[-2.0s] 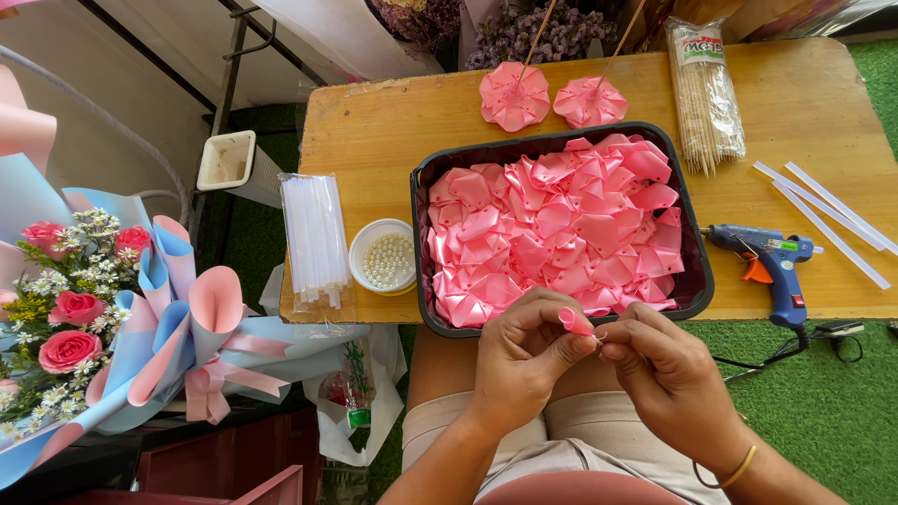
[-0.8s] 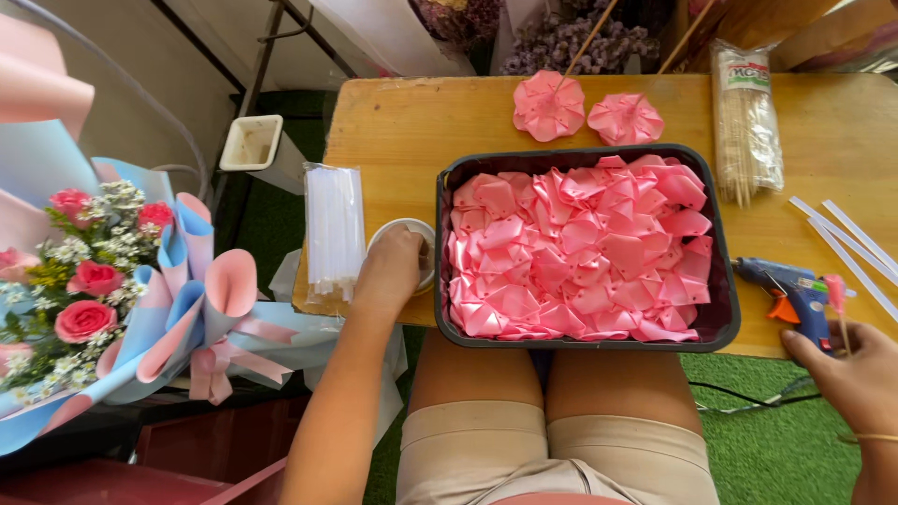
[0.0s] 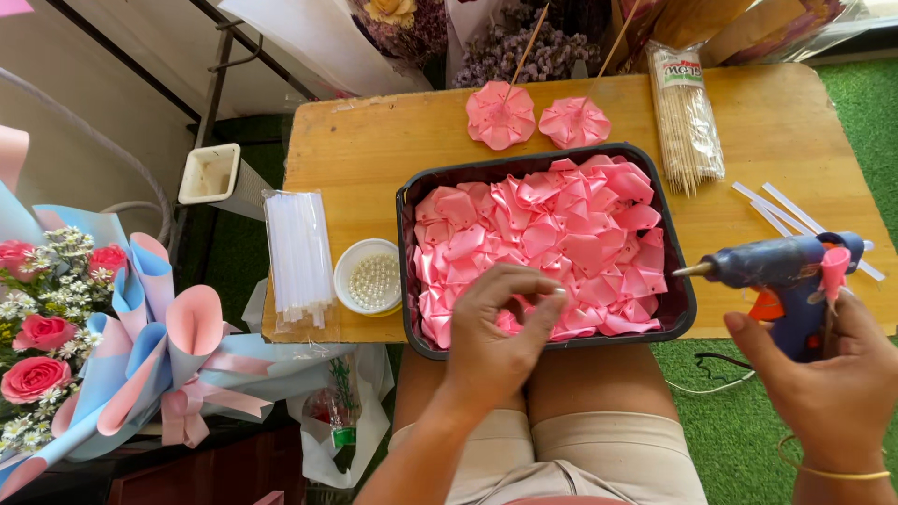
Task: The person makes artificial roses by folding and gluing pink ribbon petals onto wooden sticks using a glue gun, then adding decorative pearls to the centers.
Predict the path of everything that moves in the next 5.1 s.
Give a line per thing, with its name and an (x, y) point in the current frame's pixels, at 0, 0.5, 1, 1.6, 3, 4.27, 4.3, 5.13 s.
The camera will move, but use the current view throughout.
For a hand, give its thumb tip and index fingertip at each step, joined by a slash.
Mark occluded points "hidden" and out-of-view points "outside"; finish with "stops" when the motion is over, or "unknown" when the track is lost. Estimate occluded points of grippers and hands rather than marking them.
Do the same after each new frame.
pink ribbon rosebud on a wooden stick: (833, 272) (773, 292) (764, 308) (813, 265) (712, 366) (690, 365) (690, 365) (699, 365)
blue hot glue gun: (786, 278) (727, 294) (722, 304) (784, 270) (750, 267) stops
small white pearl: hidden (581, 299) (581, 308) (551, 303) (693, 361) (671, 361) (671, 361) (697, 355)
left hand: (562, 296)/(559, 296) (582, 305)/(577, 296) (583, 312)/(577, 303) (549, 308)/(549, 296) (688, 363)/(694, 348) (683, 381)/(688, 330) (684, 390)/(686, 322) unknown
right hand: (737, 316)/(779, 309) (692, 331)/(741, 340) (686, 339)/(736, 342) (754, 302)/(795, 326) (734, 368)/(710, 345) (714, 368)/(690, 347) (714, 368)/(688, 348) (705, 384)/(661, 384)

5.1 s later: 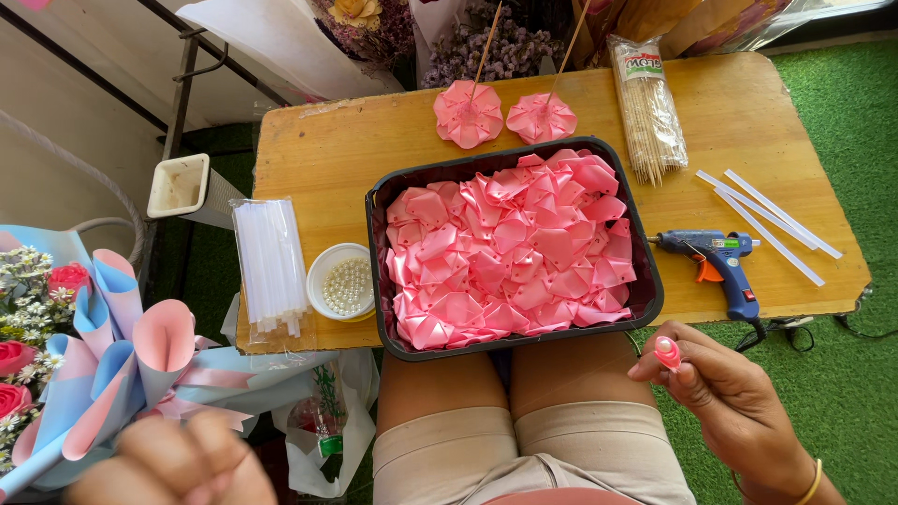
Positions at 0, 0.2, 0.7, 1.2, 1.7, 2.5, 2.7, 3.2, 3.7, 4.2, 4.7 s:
pink ribbon rosebud on a wooden stick: (668, 355) (670, 357) (670, 369) (718, 277) (765, 298) (807, 282) (799, 270) (765, 257) (786, 246) (722, 348) (713, 313)
small white pearl: (665, 345) (667, 347) (661, 360) (716, 263) (767, 285) (813, 268) hidden hidden hidden (719, 337) (723, 297)
right hand: (673, 373)/(633, 376) (675, 376)/(635, 381) (677, 383)/(647, 376) (682, 311)/(680, 307) (716, 308)/(716, 304) (743, 296)/(748, 291) (733, 293)/(760, 285) (724, 302)/(761, 289) (744, 290)/(767, 276) (715, 365)/(690, 360) (620, 391)/(630, 320)

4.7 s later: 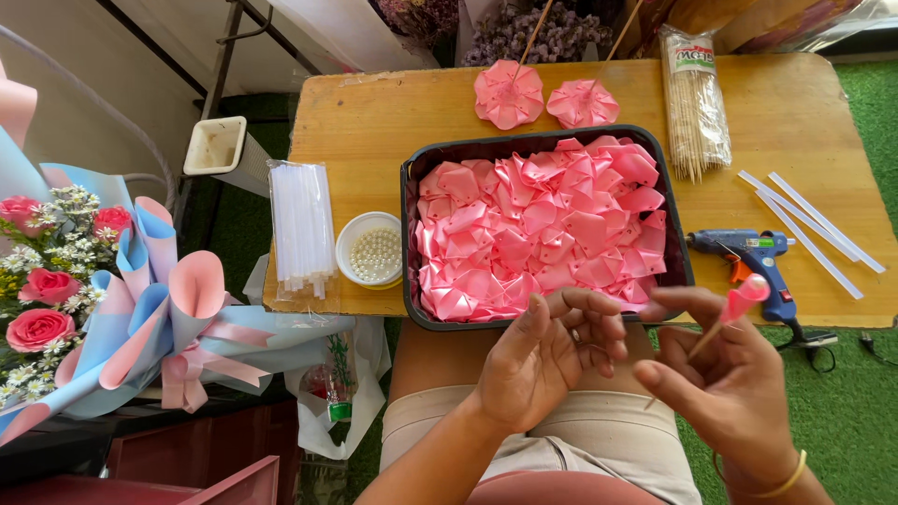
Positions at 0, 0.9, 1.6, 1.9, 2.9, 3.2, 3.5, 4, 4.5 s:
pink ribbon rosebud on a wooden stick: (744, 297) hidden hidden hidden (800, 264) hidden hidden hidden hidden
blue hot glue gun: (752, 254) (752, 254) (752, 254) (752, 254) (757, 259) (820, 255) (829, 261) (824, 267) (811, 259)
left hand: (537, 299)/(609, 309) (532, 321)/(604, 297) (540, 410)/(541, 396) (468, 430)/(483, 426) (516, 429)/(507, 428) (462, 354)/(464, 355) (479, 249)/(479, 249) (547, 285)/(535, 267) (491, 251)/(494, 244)
right hand: (639, 367)/(657, 300) (881, 421)/(856, 409) unknown

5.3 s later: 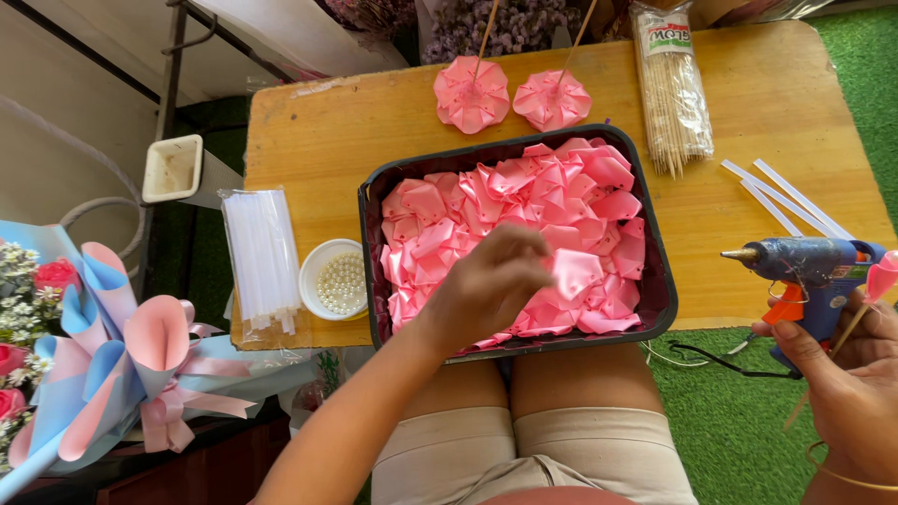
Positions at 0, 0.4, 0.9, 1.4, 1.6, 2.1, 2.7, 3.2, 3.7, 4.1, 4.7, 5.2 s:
pink ribbon rosebud on a wooden stick: (883, 276) (825, 279) (753, 314) (741, 312) (741, 316) (751, 299) (800, 291) (774, 229) (813, 265) (661, 336) (602, 345) (604, 350)
blue hot glue gun: (818, 274) (771, 284) (717, 308) (710, 305) (708, 310) (718, 292) (765, 281) (742, 241) (742, 256) stops
small white pearl: hidden (830, 260) (745, 303) (729, 302) (730, 307) (741, 287) hidden hidden (817, 251) (726, 284) (598, 331) (600, 337)
pink ribbon petal: (572, 272) (543, 289) (553, 296) (557, 301) (557, 302) (554, 306) (548, 314) (535, 313) (555, 320) (571, 326) (583, 357) (587, 366)
left hand: (541, 279)/(549, 283) (508, 329)/(522, 304) (535, 315)/(509, 269) (536, 325)/(514, 282) (534, 324)/(512, 282) (536, 327)/(513, 288) (531, 332)/(519, 299) (523, 331)/(525, 297) (545, 340)/(558, 315) (563, 345)/(572, 307) (576, 374)/(584, 334) (581, 382)/(594, 340)
right hand: (780, 320)/(805, 296) (739, 338)/(784, 279) (688, 340)/(757, 312) (691, 331)/(758, 312) (692, 337)/(757, 316) (699, 320)/(755, 299) (729, 306)/(796, 287) (721, 273)/(769, 261) (793, 297)/(818, 250) (667, 365)/(655, 320) (625, 375)/(600, 353) (628, 380)/(601, 355)

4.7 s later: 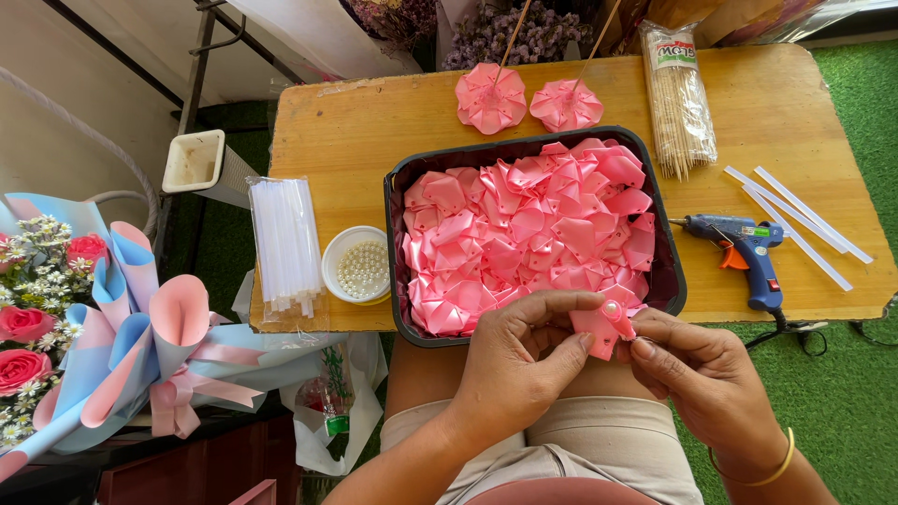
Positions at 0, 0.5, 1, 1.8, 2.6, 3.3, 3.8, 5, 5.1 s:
pink ribbon rosebud on a wooden stick: (617, 317) (620, 322) (603, 330) (578, 316) (571, 330) (567, 325) (557, 323) (544, 347) (541, 350)
small white pearl: (612, 309) (614, 315) (594, 323) (571, 308) (564, 328) (559, 319) (550, 320) (535, 348) (533, 350)
pink ribbon petal: (602, 324) (607, 330) (599, 335) (577, 323) (573, 335) (567, 328) (559, 324) (545, 349) (542, 352)
left hand: (595, 340)/(603, 303) (601, 345)/(613, 306) (601, 341)/(588, 288) (596, 339)/(577, 279) (560, 336)/(560, 279) (610, 366)/(547, 283) (582, 340)/(524, 260) (569, 358)/(514, 284) (564, 357)/(514, 287)
right hand: (638, 350)/(614, 329) (640, 355)/(614, 333) (624, 360)/(615, 338) (626, 335)/(601, 322) (607, 346)/(602, 332) (605, 348)/(597, 331) (591, 349)/(594, 347) (567, 364)/(575, 364) (565, 364)/(573, 367)

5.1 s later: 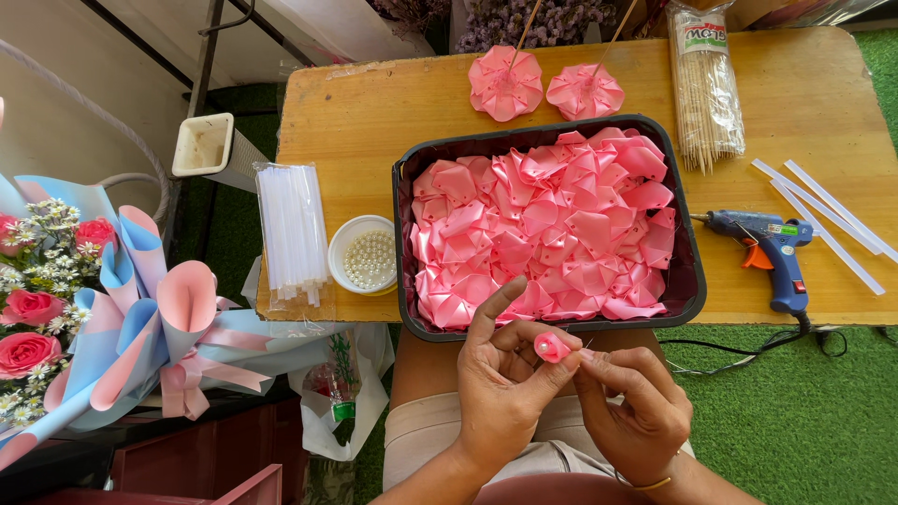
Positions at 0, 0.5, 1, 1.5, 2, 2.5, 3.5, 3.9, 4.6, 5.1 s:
pink ribbon rosebud on a wooden stick: (551, 348) (663, 308) (742, 280) (804, 258) (880, 235) (766, 288) (775, 268) (795, 243) (735, 283) (663, 297)
blue hot glue gun: (770, 240) (770, 240) (770, 240) (767, 247) (845, 231) (727, 285) (737, 256) (776, 246) (789, 251) (789, 251)
small white pearl: (543, 348) hidden hidden hidden hidden (763, 281) (771, 259) (755, 265) (731, 275) (655, 295)
pink ribbon petal: (553, 349) (664, 309) (742, 280) (804, 258) (880, 235) (769, 292) (778, 273) (795, 243) (737, 286) (665, 298)
pink ribbon petal: hidden hidden hidden hidden (504, 223) (560, 269) (567, 298) (558, 307) (598, 248) (648, 231)
left hand: (576, 357)/(525, 281) (351, 354)/(350, 342) (406, 281)/(394, 287) (461, 177)/(467, 177) (494, 230)/(495, 206) (552, 285)/(556, 248) (562, 314)/(571, 276) (556, 313)/(558, 273) (631, 320)/(603, 229) (690, 320)/(642, 215)
right hand: (576, 363)/(584, 366) (772, 309)/(797, 334) unknown

